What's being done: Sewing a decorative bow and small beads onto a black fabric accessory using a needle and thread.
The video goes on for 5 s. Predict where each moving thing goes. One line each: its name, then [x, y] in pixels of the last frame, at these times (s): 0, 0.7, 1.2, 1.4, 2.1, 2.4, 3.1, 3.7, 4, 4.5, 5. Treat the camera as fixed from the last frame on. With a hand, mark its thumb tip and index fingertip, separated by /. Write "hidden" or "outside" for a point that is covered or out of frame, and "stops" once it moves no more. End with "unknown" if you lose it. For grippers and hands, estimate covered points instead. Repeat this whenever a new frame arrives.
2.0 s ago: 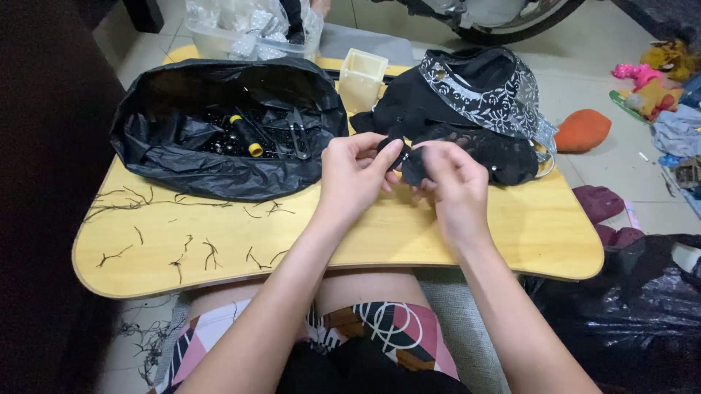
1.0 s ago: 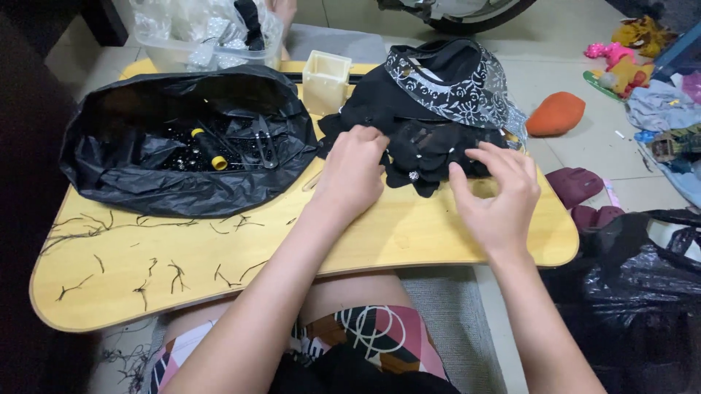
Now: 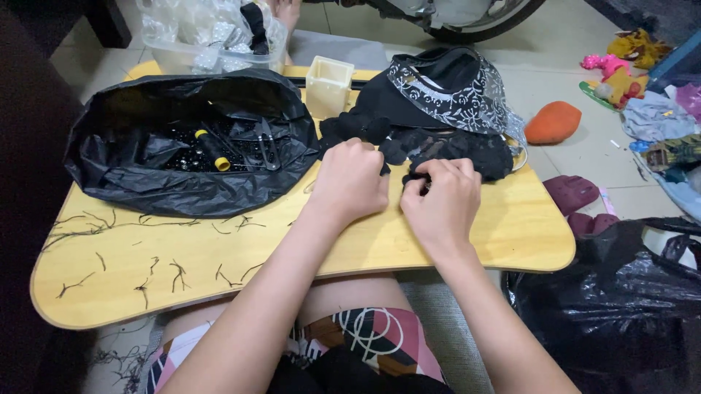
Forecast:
small black petal bow with rhinestone: [410, 177] [376, 160] [377, 167] [377, 162] [431, 206] stops
large black fabric bow with rhinestone: hidden hidden hidden hidden hidden hidden hidden [257, 152] [213, 166] [200, 170] [201, 171]
left hand: [380, 176]/[373, 173] [351, 147]/[351, 153] [346, 131]/[353, 171] [351, 156]/[353, 161] [366, 134]/[368, 124] [380, 139]/[375, 160] [353, 118]/[369, 91] [180, 142]/[222, 149] [172, 179]/[175, 185] [160, 198]/[169, 195] [160, 199]/[168, 200]
right hand: [421, 182]/[415, 176] [381, 161]/[382, 165] [382, 172]/[384, 160] [420, 150]/[421, 122] [465, 160]/[504, 137] [393, 153]/[391, 167] [453, 159]/[458, 155] [270, 150]/[273, 157] [222, 161]/[232, 172] [211, 162]/[220, 177] [215, 165]/[220, 172]

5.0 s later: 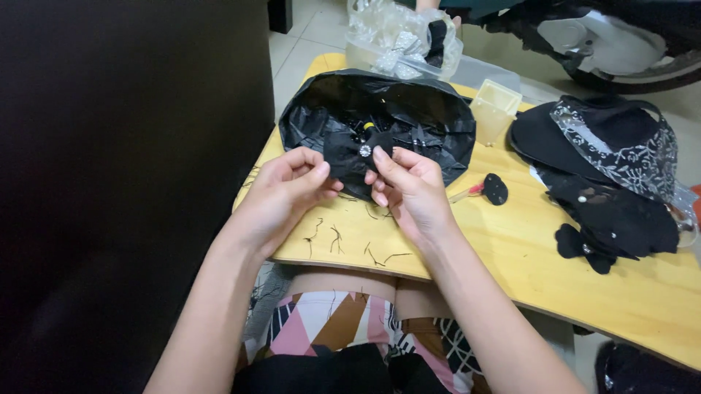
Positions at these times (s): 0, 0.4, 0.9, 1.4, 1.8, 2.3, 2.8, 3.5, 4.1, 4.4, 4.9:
large black fabric bow with rhinestone: [363, 151] [371, 147] [369, 149] [368, 153] [374, 146] [346, 171] [336, 173] [324, 177] [337, 183] [320, 171] [329, 173]
left hand: [326, 166]/[328, 168] [298, 156]/[304, 157] [332, 168]/[335, 161] [328, 160]/[328, 160] [290, 166]/[290, 141] [352, 167]/[351, 160] [339, 175]/[342, 165] [331, 179]/[332, 169] [339, 188]/[340, 178] [328, 176]/[332, 166] [334, 177]/[337, 167]
right hand: [376, 149]/[373, 156] [385, 144]/[384, 155] [384, 146]/[379, 154] [383, 148]/[379, 155] [394, 143]/[393, 155] [373, 159]/[381, 148] [366, 161]/[364, 166] [388, 149]/[381, 158] [366, 160]/[364, 171] [396, 150]/[385, 171] [375, 158]/[367, 171]

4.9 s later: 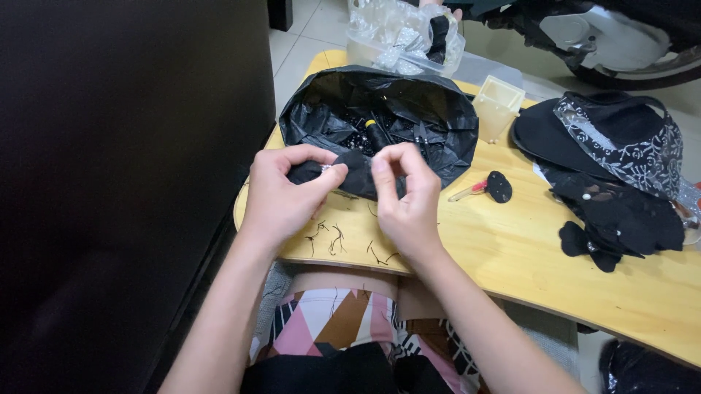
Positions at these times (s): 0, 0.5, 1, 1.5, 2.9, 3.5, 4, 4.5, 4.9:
large black fabric bow with rhinestone: [332, 171] [332, 168] [325, 167] [332, 172] [349, 167] [336, 165] [330, 161] [331, 166] [322, 160]
left hand: [337, 174]/[340, 164] [337, 171]/[340, 162] [333, 168]/[336, 158] [337, 175]/[340, 166] [362, 164]/[358, 160] [344, 165]/[343, 158] [337, 161]/[336, 154] [335, 163]/[336, 157] [329, 159]/[330, 152]
right hand: [378, 155]/[370, 168] [366, 160]/[366, 169] [405, 148]/[395, 163] [389, 152]/[383, 164] [378, 161]/[372, 170] [411, 155]/[400, 152] [365, 170]/[359, 179] [363, 164]/[363, 170] [397, 150]/[380, 180]

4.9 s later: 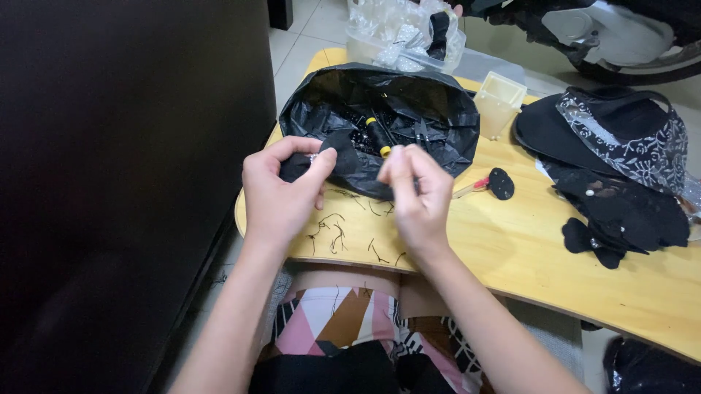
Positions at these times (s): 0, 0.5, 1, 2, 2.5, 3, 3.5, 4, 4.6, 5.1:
large black fabric bow with rhinestone: [319, 160] [329, 166] [352, 173] [347, 189] [330, 185] [329, 186] [339, 194] stops
left hand: [326, 159]/[328, 152] [339, 166]/[339, 159] [347, 170]/[361, 164] [354, 165]/[357, 162] [336, 162]/[342, 158] [335, 163]/[341, 159] [347, 173]/[350, 172] [354, 174]/[356, 171] [349, 171]/[351, 172] [348, 173]/[349, 174]
right hand: [395, 150]/[378, 180] [366, 158]/[366, 161] [368, 160]/[361, 171] [383, 156]/[375, 161] [395, 150]/[381, 167] [385, 154]/[374, 163] [368, 165]/[364, 170] [390, 155]/[382, 162] [376, 161]/[369, 168] [369, 167]/[369, 176]

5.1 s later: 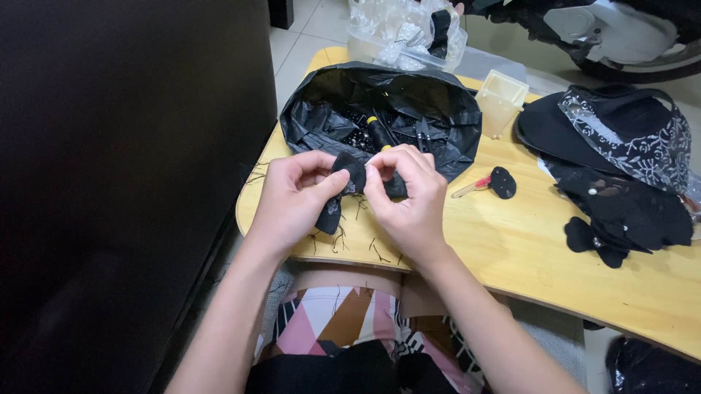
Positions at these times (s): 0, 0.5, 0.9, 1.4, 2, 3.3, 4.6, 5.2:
large black fabric bow with rhinestone: [340, 192] [336, 193] [348, 188] [329, 189] [343, 197] [357, 173] [343, 187] [355, 180]
left hand: [348, 172]/[349, 172] [344, 174]/[346, 172] [353, 176]/[355, 173] [331, 173]/[337, 169] [354, 176]/[356, 177] [348, 169]/[350, 165] [344, 161]/[346, 156] [352, 170]/[358, 164]
right hand: [368, 165]/[368, 175] [365, 166]/[362, 175] [370, 163]/[367, 170] [376, 156]/[375, 164] [394, 148]/[383, 159] [381, 158]/[378, 163] [361, 170]/[368, 165] [367, 164]/[364, 161]

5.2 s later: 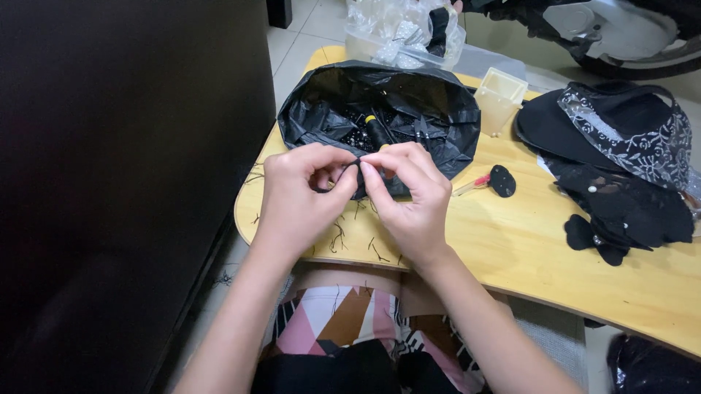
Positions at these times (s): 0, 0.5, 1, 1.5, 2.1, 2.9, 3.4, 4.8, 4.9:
large black fabric bow with rhinestone: [353, 180] [346, 180] [339, 191] [356, 189] [361, 169] [357, 157] [362, 158] [335, 163] [339, 161]
left hand: [350, 170]/[356, 164] [352, 171]/[360, 170] [339, 161]/[346, 144] [340, 151]/[351, 152] [355, 157]/[352, 153] [319, 141]/[330, 149] [324, 136]/[338, 143] [332, 135]/[338, 135] [342, 147]/[346, 145]
right hand: [365, 164]/[362, 161] [366, 160]/[363, 168] [410, 145]/[403, 152] [371, 169]/[369, 165] [376, 156]/[371, 171] [384, 167]/[382, 176] [392, 167]/[387, 175] [351, 169]/[354, 159] [363, 165]/[368, 144]

